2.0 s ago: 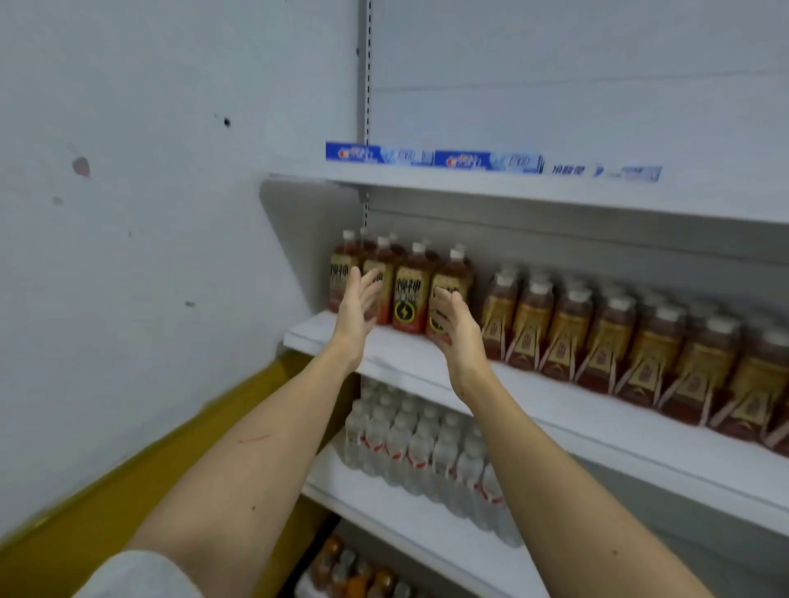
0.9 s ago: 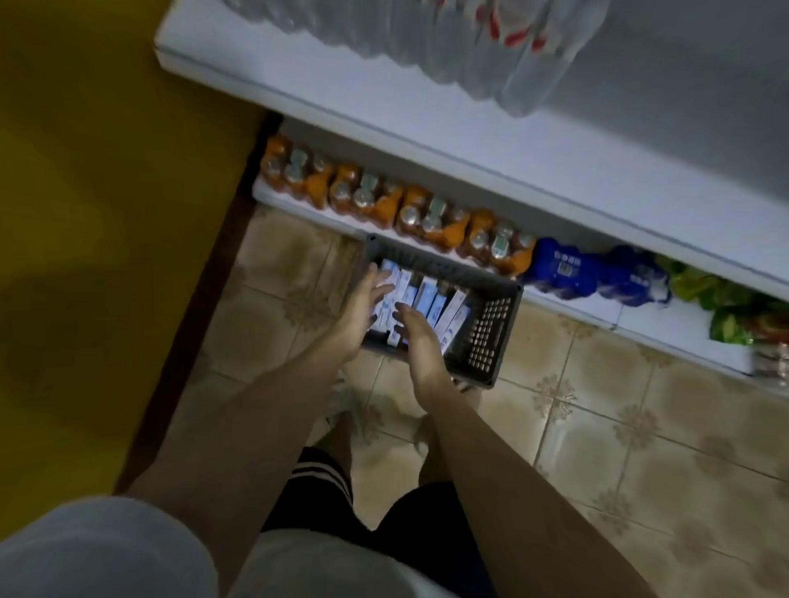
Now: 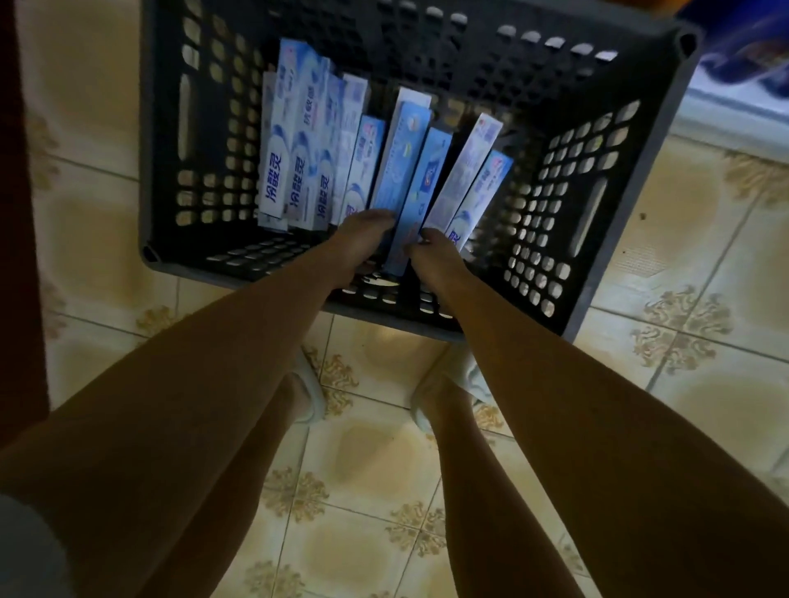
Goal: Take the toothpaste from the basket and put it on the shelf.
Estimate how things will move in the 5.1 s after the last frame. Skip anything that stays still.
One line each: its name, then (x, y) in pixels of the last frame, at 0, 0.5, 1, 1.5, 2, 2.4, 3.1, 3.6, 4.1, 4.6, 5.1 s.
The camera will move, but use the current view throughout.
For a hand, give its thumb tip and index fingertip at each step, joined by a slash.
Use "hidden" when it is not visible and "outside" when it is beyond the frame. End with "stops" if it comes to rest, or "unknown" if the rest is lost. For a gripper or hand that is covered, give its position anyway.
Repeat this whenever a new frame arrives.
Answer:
blue Crest toothpaste box: (418, 200) (437, 208) (431, 208) (393, 198) (311, 108) hidden hidden hidden hidden hidden hidden
left hand: (399, 219)/(396, 219) (424, 229)/(425, 230) (421, 203)/(432, 226) (405, 218)/(373, 194) (323, 114)/(300, 130) unknown
right hand: (411, 241)/(408, 241) (419, 248)/(436, 241) (426, 255)/(411, 244) (464, 173)/(459, 188) outside unknown

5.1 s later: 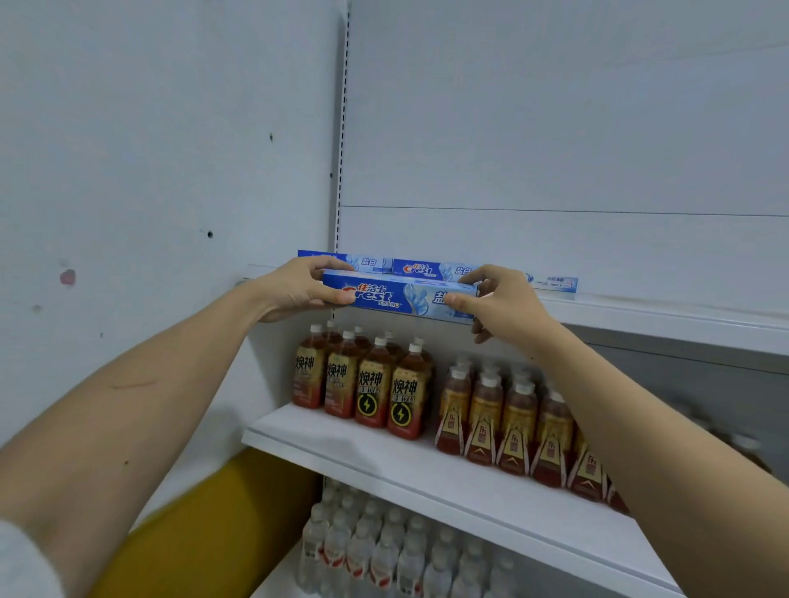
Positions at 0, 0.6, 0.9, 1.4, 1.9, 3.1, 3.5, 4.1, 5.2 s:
blue Crest toothpaste box: (399, 296) (416, 264) (421, 266) (428, 271) stops
left hand: (353, 298)/(355, 276) (380, 263)/(375, 248) (392, 268)/(384, 254) (402, 270)/(394, 258) (397, 256)/(387, 248) outside outside outside outside
right hand: (446, 294)/(460, 285) (457, 260)/(466, 248) (456, 262)/(464, 253) (457, 274)/(466, 265) (459, 257)/(471, 249) outside outside outside outside

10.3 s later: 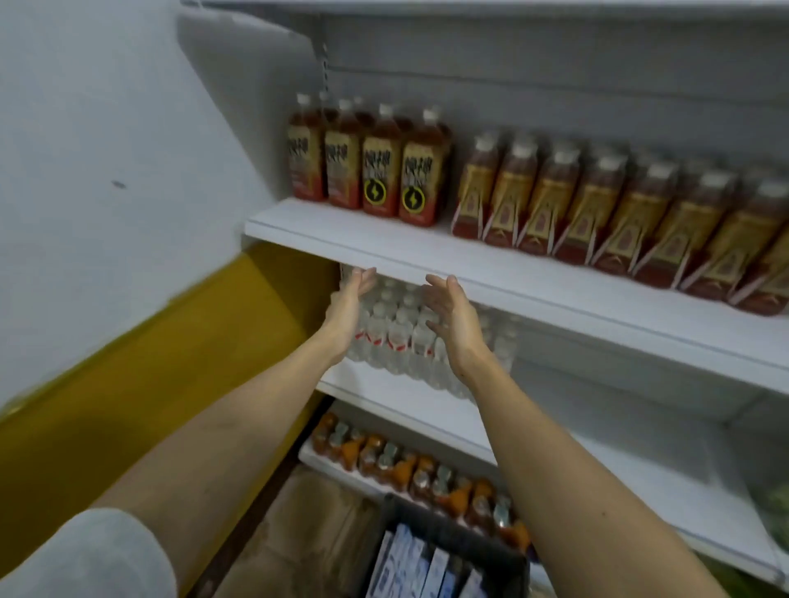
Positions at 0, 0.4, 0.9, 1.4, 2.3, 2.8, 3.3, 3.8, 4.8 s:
blue Crest toothpaste box: outside outside outside outside outside outside (426, 556) (399, 528) (457, 324)
left hand: (358, 273)/(378, 274) (412, 390)/(425, 395) (429, 518)/(434, 531) (433, 596)/outside outside outside/(423, 597) (389, 539)/(398, 547) (360, 503)/(368, 511) (434, 319)/(445, 324)
right hand: (452, 284)/(428, 285) (474, 410)/(454, 408) (474, 563)/(462, 563) outside outside outside (483, 553)/(480, 546) (455, 513)/(449, 514) (519, 322)/(521, 301)

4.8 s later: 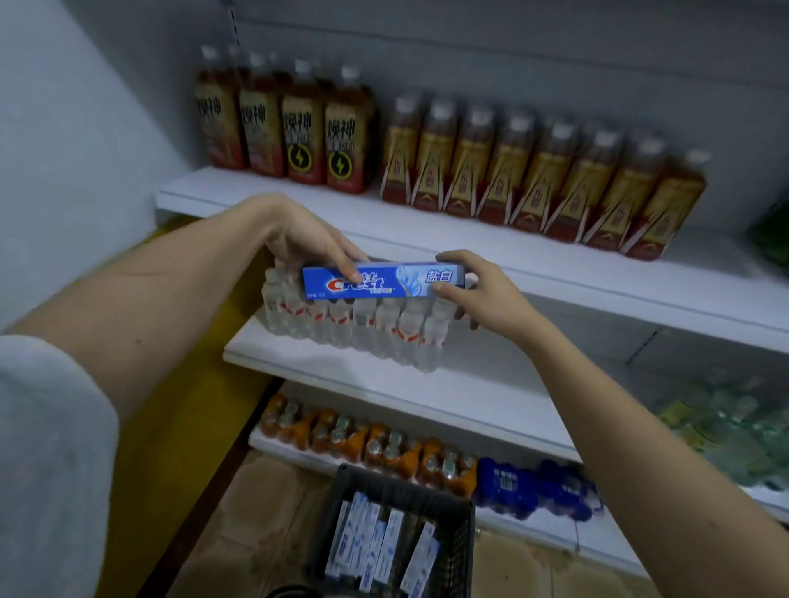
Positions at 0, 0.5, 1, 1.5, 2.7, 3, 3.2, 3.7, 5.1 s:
blue Crest toothpaste box: (383, 281) outside outside outside outside stops
left hand: (359, 276)/(372, 282) (315, 3)/outside outside outside outside (340, 70)/(352, 67) (337, 148)/(350, 152) (331, 331)/(345, 334) (419, 590)/(409, 587)
right hand: (438, 273)/(441, 254) outside outside outside outside (454, 49)/(435, 46) (431, 150)/(416, 148) (392, 344)/(388, 345) (427, 557)/(424, 556)

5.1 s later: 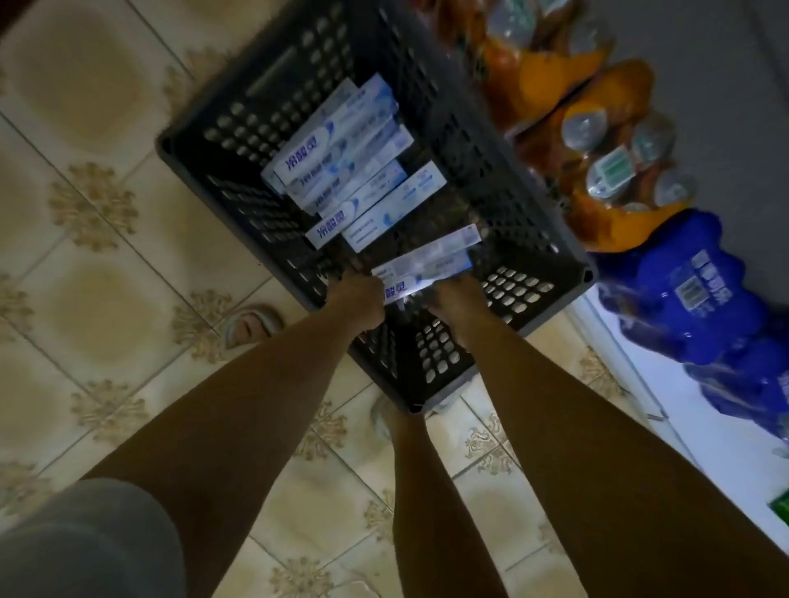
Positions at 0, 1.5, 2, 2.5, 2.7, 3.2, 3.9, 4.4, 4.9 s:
white and blue toothpaste box: (425, 277) (351, 245) hidden hidden hidden hidden hidden hidden hidden
left hand: (384, 311)/(375, 292) (284, 258)/(292, 200) unknown
right hand: (427, 285)/(425, 278) (478, 254)/(477, 253) unknown

